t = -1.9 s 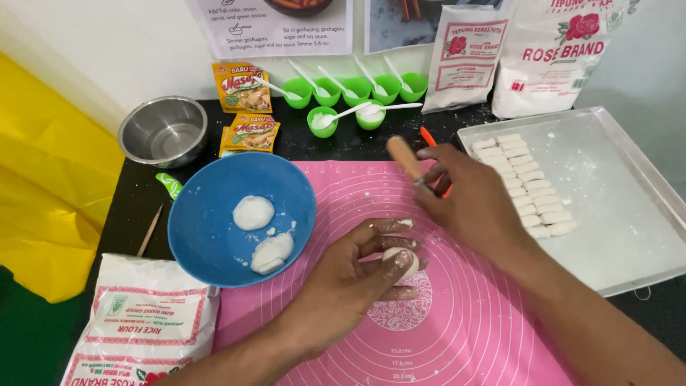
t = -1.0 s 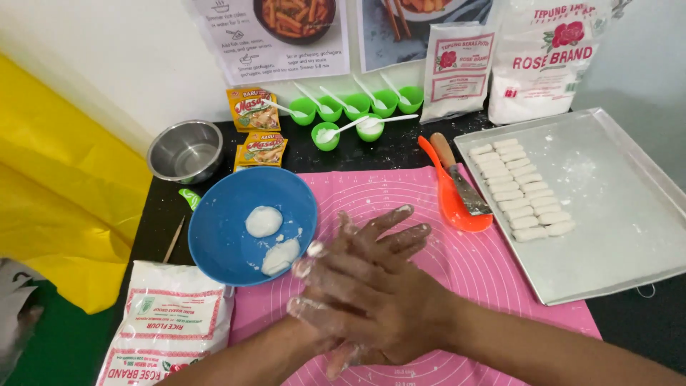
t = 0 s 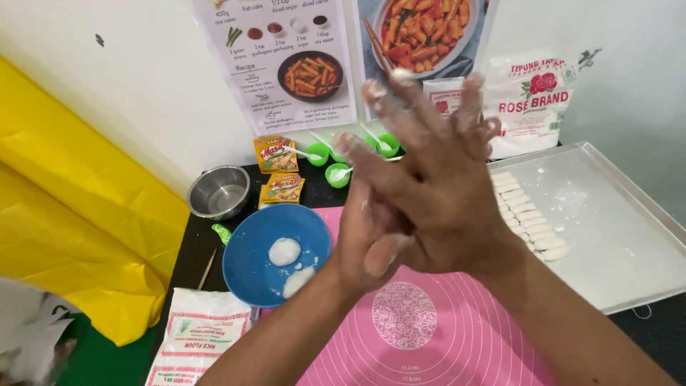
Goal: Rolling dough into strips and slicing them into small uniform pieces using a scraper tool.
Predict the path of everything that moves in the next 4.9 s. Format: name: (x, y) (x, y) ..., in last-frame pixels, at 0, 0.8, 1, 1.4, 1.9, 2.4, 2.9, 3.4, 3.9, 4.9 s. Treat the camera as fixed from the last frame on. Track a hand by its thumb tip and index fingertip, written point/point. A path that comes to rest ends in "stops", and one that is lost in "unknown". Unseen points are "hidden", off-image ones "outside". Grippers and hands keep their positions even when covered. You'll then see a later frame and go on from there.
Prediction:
piece of white dough: hidden (384, 226) hidden hidden hidden hidden hidden (368, 233) stops
left hand: (397, 196)/(411, 121) (326, 197)/(398, 187) (377, 178)/(326, 188) (294, 168)/(399, 132) (311, 168)/(398, 130) (310, 179)/(394, 144) (314, 275)/(336, 202) (320, 176)/(401, 146) (319, 199)/(395, 149) (310, 185)/(388, 149)
right hand: (381, 275)/(338, 147) (373, 330)/(316, 186) (362, 326)/(315, 182) (309, 334)/(266, 276) (305, 337)/(274, 259) (354, 328)/(302, 203) (354, 271)/(311, 202) (356, 284)/(313, 170) (350, 255)/(327, 150) (353, 265)/(325, 151)

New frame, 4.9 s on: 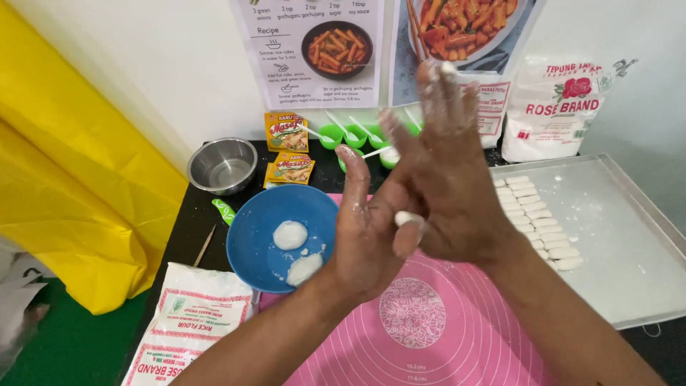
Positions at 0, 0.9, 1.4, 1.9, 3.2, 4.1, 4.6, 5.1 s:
piece of white dough: (409, 222) (420, 215) hidden hidden (416, 214) (429, 236) (429, 244) (430, 252)
left hand: (350, 167)/(435, 136) (360, 153)/(441, 148) (345, 156)/(426, 130) (345, 164)/(410, 124) (366, 156)/(438, 138) (399, 166)/(456, 178) (369, 176)/(413, 145) (387, 170)/(447, 182)
right hand: (400, 261)/(380, 130) (417, 153)/(406, 81) (333, 368)/(270, 269) (341, 365)/(283, 241) (397, 231)/(371, 113) (403, 167)/(400, 88) (391, 223)/(359, 125) (391, 167)/(381, 103)

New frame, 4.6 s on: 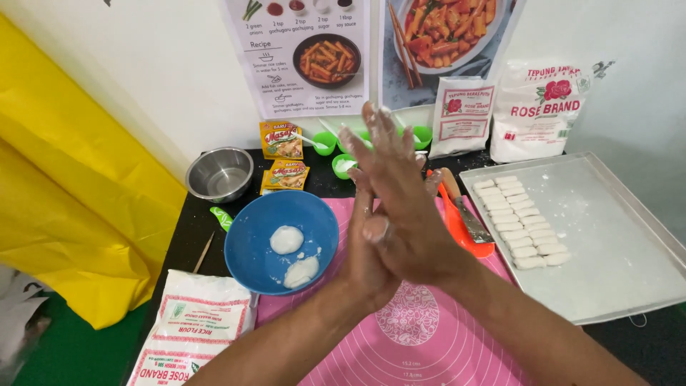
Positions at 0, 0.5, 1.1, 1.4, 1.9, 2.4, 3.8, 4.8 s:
piece of white dough: (418, 246) (420, 253) (396, 296) (405, 319) (402, 306) (400, 314) (394, 307) (399, 304)
left hand: (359, 182)/(400, 152) (377, 176)/(434, 186) (380, 243)/(402, 228) (395, 279)/(400, 258) (403, 305)/(404, 268) (378, 336)/(387, 299) (388, 331)/(393, 292) (404, 375)/(401, 321)
right hand: (376, 225)/(346, 134) (379, 173)/(367, 114) (442, 199)/(386, 215) (417, 289)/(414, 322) (408, 327)/(403, 311) (426, 320)/(409, 296) (400, 326)/(389, 287) (408, 364)/(399, 314)

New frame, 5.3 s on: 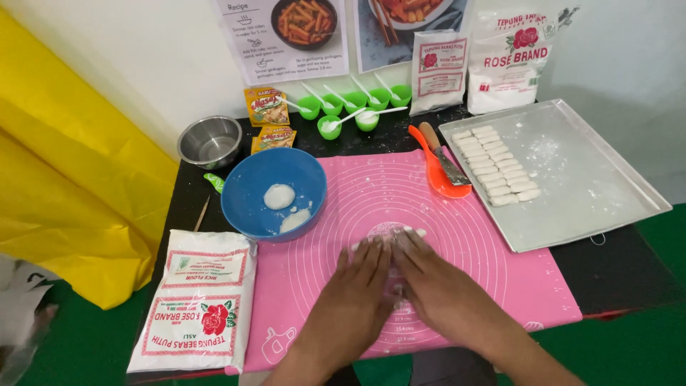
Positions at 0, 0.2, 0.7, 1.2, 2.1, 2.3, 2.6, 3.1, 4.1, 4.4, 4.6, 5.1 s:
piece of white dough: (389, 239) (389, 248) (391, 257) (388, 241) (387, 249) (387, 250) (387, 253) (391, 259) (378, 232) (393, 257) (392, 254) (389, 247)
left hand: (390, 293)/(389, 246) (396, 310)/(390, 260) (396, 320)/(390, 271) (395, 297)/(387, 251) (394, 282)/(380, 239) (395, 286)/(385, 242) (401, 313)/(386, 260) (403, 326)/(383, 272) (393, 257)/(368, 219) (403, 327)/(383, 270) (401, 310)/(382, 257) (400, 304)/(383, 253)
right hand: (399, 285)/(389, 244) (406, 293)/(393, 256) (405, 301)/(390, 264) (395, 283)/(383, 245) (397, 276)/(382, 236) (395, 276)/(381, 239) (403, 297)/(387, 257) (401, 302)/(386, 267) (393, 259)/(372, 214) (392, 316)/(382, 267) (390, 306)/(382, 255) (385, 300)/(381, 247)

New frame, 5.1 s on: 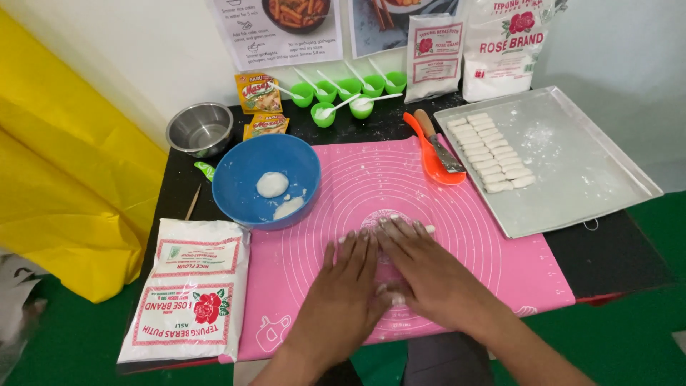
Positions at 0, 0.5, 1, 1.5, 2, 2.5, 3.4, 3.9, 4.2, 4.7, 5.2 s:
piece of white dough: (384, 235) (380, 221) (385, 238) (382, 231) (379, 225) (383, 237) (383, 240) (382, 236) (387, 242) (385, 234) (380, 226)
left hand: (394, 291)/(378, 241) (393, 253)/(370, 211) (399, 295)/(382, 245) (400, 281)/(384, 234) (392, 258)/(371, 215) (401, 292)/(378, 240) (401, 297)/(379, 243) (394, 278)/(377, 230) (399, 300)/(383, 247) (398, 282)/(380, 234) (388, 249)/(370, 210)
right hand: (380, 288)/(376, 234) (392, 254)/(372, 204) (390, 289)/(381, 237) (390, 280)/(381, 223) (391, 264)/(373, 212) (387, 289)/(378, 236) (391, 295)/(379, 239) (392, 279)/(378, 224) (394, 298)/(385, 245) (393, 287)/(383, 233) (394, 257)/(372, 207)

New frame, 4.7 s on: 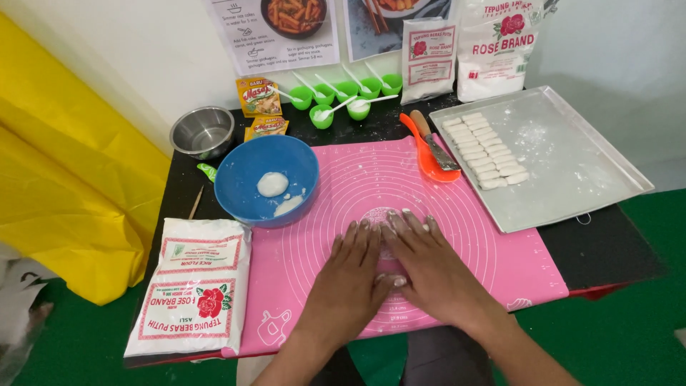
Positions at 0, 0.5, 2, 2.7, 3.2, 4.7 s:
left hand: (396, 277)/(378, 231) (386, 246)/(368, 209) (388, 267)/(370, 222) (401, 279)/(376, 231) (392, 270)/(370, 225) (384, 274)/(364, 229)
right hand: (392, 283)/(381, 230) (392, 254)/(370, 205) (392, 262)/(382, 219) (387, 281)/(377, 229) (398, 275)/(377, 224) (398, 273)/(391, 227)

